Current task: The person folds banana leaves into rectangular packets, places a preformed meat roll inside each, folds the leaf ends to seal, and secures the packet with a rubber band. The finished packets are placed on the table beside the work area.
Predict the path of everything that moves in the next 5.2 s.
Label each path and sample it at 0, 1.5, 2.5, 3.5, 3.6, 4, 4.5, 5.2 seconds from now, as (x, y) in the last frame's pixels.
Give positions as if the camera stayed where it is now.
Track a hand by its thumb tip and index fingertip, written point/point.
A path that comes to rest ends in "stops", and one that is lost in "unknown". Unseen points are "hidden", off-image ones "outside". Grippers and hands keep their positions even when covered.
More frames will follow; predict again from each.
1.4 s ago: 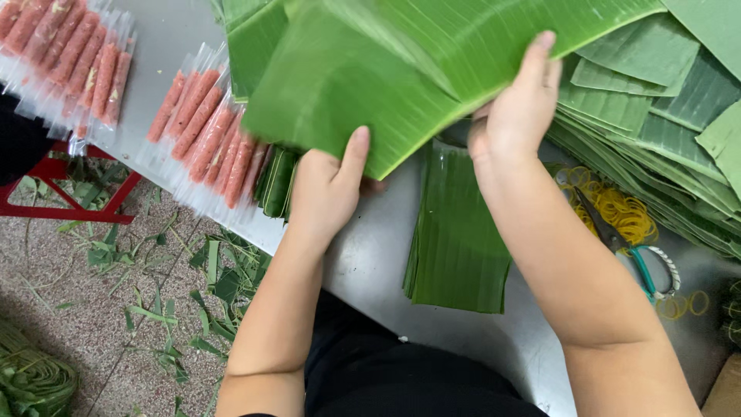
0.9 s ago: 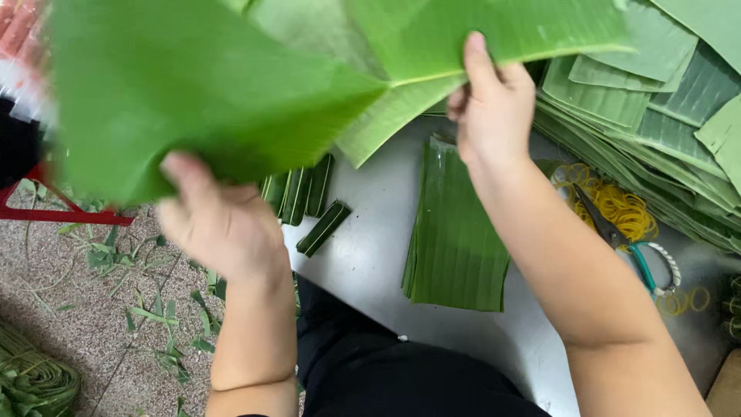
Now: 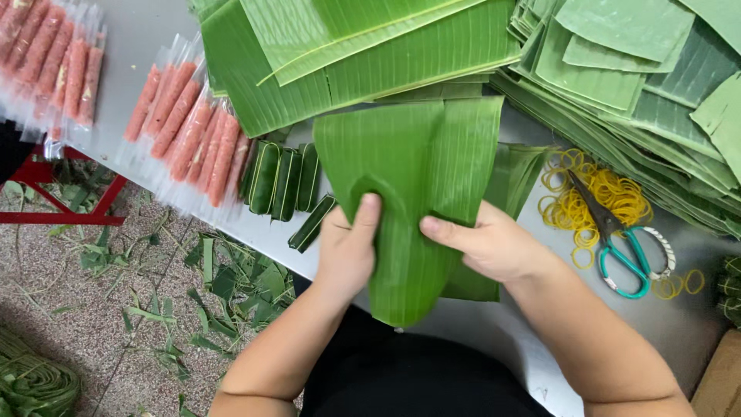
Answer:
torn green banana leaf piece: (408, 191) (447, 290) (457, 208) (457, 208) (457, 208) (456, 201) (450, 200) (444, 236)
plastic-wrapped pink meat roll: hidden hidden (258, 160) (449, 245) (449, 242) hidden hidden hidden
left hand: (370, 199)/(388, 198) (446, 308)/(451, 290) (288, 197)/(263, 153) (434, 257)/(431, 240) (433, 270)/(436, 243) (445, 242)/(450, 223) (438, 267)/(446, 250) (421, 289)/(429, 279)
right hand: (429, 223)/(408, 199) (452, 271)/(475, 265) (433, 271)/(432, 233) (465, 259)/(476, 250) (462, 275)/(470, 248) (465, 246)/(468, 228) (476, 233)/(464, 208) (466, 308)/(452, 241)

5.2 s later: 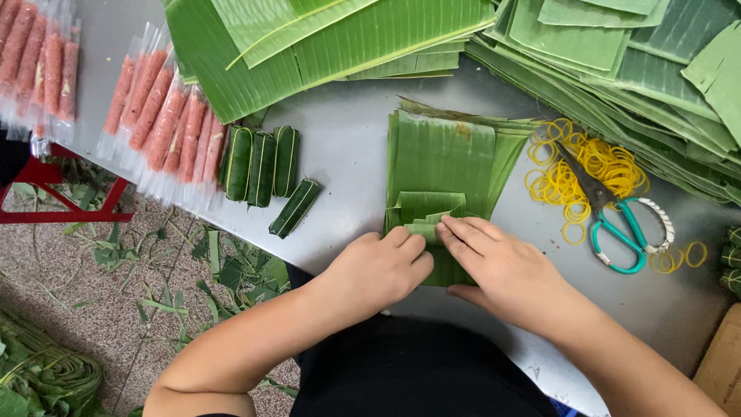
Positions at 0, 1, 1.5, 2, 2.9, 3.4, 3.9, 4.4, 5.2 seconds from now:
banana leaf wrapper packet: (440, 185) (440, 179) (440, 183) (444, 169) (433, 261) (422, 271) (421, 277) (431, 254) (432, 270)
left hand: (407, 275)/(414, 264) (429, 235)/(434, 213) (428, 203)/(433, 185) (429, 191)/(436, 150) (420, 303)/(420, 200) (435, 291)/(435, 222) (428, 297)/(453, 261) (415, 293)/(436, 228) (436, 310)/(429, 225)
right hand: (454, 292)/(438, 225) (452, 237)/(453, 210) (456, 204)/(458, 181) (472, 188)/(462, 156) (444, 296)/(441, 222) (431, 302)/(423, 256) (418, 318)/(422, 280) (453, 243)/(439, 232) (542, 151)/(548, 143)

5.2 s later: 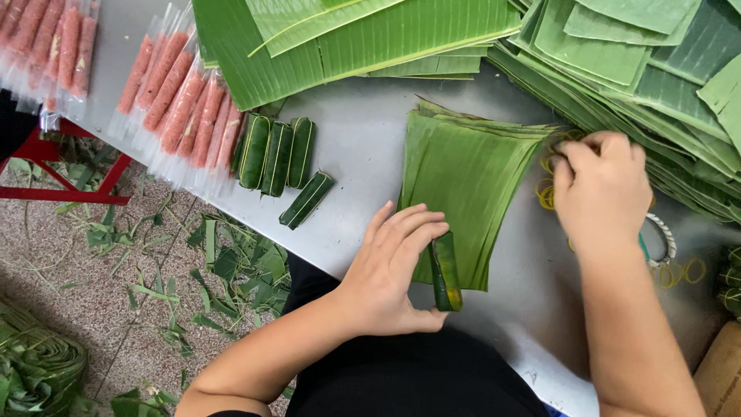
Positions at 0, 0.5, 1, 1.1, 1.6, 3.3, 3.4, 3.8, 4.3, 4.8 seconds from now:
large pale banana leaf: (315, 17) (315, 17) (315, 17) (315, 17) (315, 17) hidden hidden (513, 89) (591, 140) (447, 143)
banana leaf wrapper packet: (445, 271) (425, 267) (406, 229) (410, 231) (389, 257) (275, 150) (266, 151) (250, 162) stops
yellow rubber band: hidden hidden (405, 228) (406, 229) (389, 266) hidden hidden hidden hidden hidden
banded green leaf packet: (306, 199) (306, 199) (306, 199) (306, 199) (306, 199) (319, 173) (319, 166) (305, 173) stops
torn banana leaf strip: hidden hidden hidden hidden hidden hidden hidden hidden (346, 140) (318, 135)
left hand: (442, 312)/(441, 228) (412, 331)/(442, 212) (412, 282)/(398, 183) (408, 279)/(412, 191) (421, 289)/(355, 216) (336, 184)/(307, 144) (336, 177)/(303, 136) (385, 161)/(355, 94) (310, 151)/(317, 148) (394, 180)/(398, 156)
right hand: (551, 161)/(557, 153) (457, 252)/(464, 246) (427, 292)/(441, 291) (421, 286)/(433, 281) (479, 230)/(445, 210) unknown

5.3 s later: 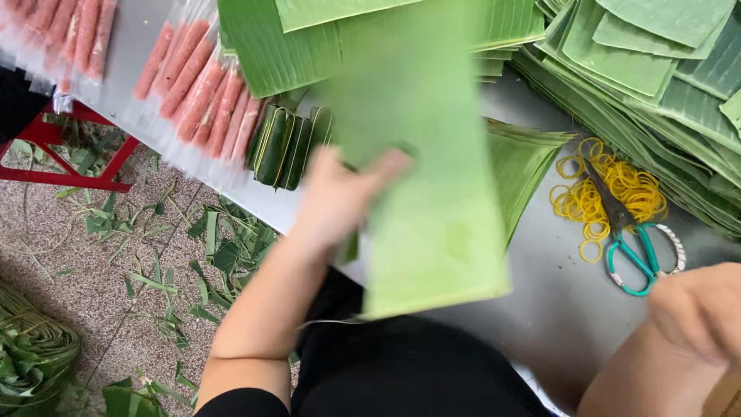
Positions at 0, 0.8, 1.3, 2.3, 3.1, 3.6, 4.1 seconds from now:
large pale banana leaf: (428, 174) (473, 182) stops
plastic-wrapped pink meat roll: hidden hidden hidden hidden (238, 102) (440, 240) (456, 235)
torn banana leaf strip: (350, 243) (172, 160) (398, 274) (457, 254) (460, 210) stops
thin leaf rib strip: (614, 246) (587, 270) hidden hidden hidden hidden hidden
left hand: (387, 146)/(385, 127) (178, 152)/(195, 118) (353, 280)/(358, 245) (412, 260)/(409, 235) (260, 140)/(234, 111) (419, 227)/(427, 228) (435, 237)/(426, 234)
right hand: (731, 290)/(719, 302) (692, 195)/(678, 242) (423, 286)/(414, 237) (479, 250)/(477, 235) (432, 271)/(432, 237) (474, 258)/(466, 268) (470, 242)/(486, 245)

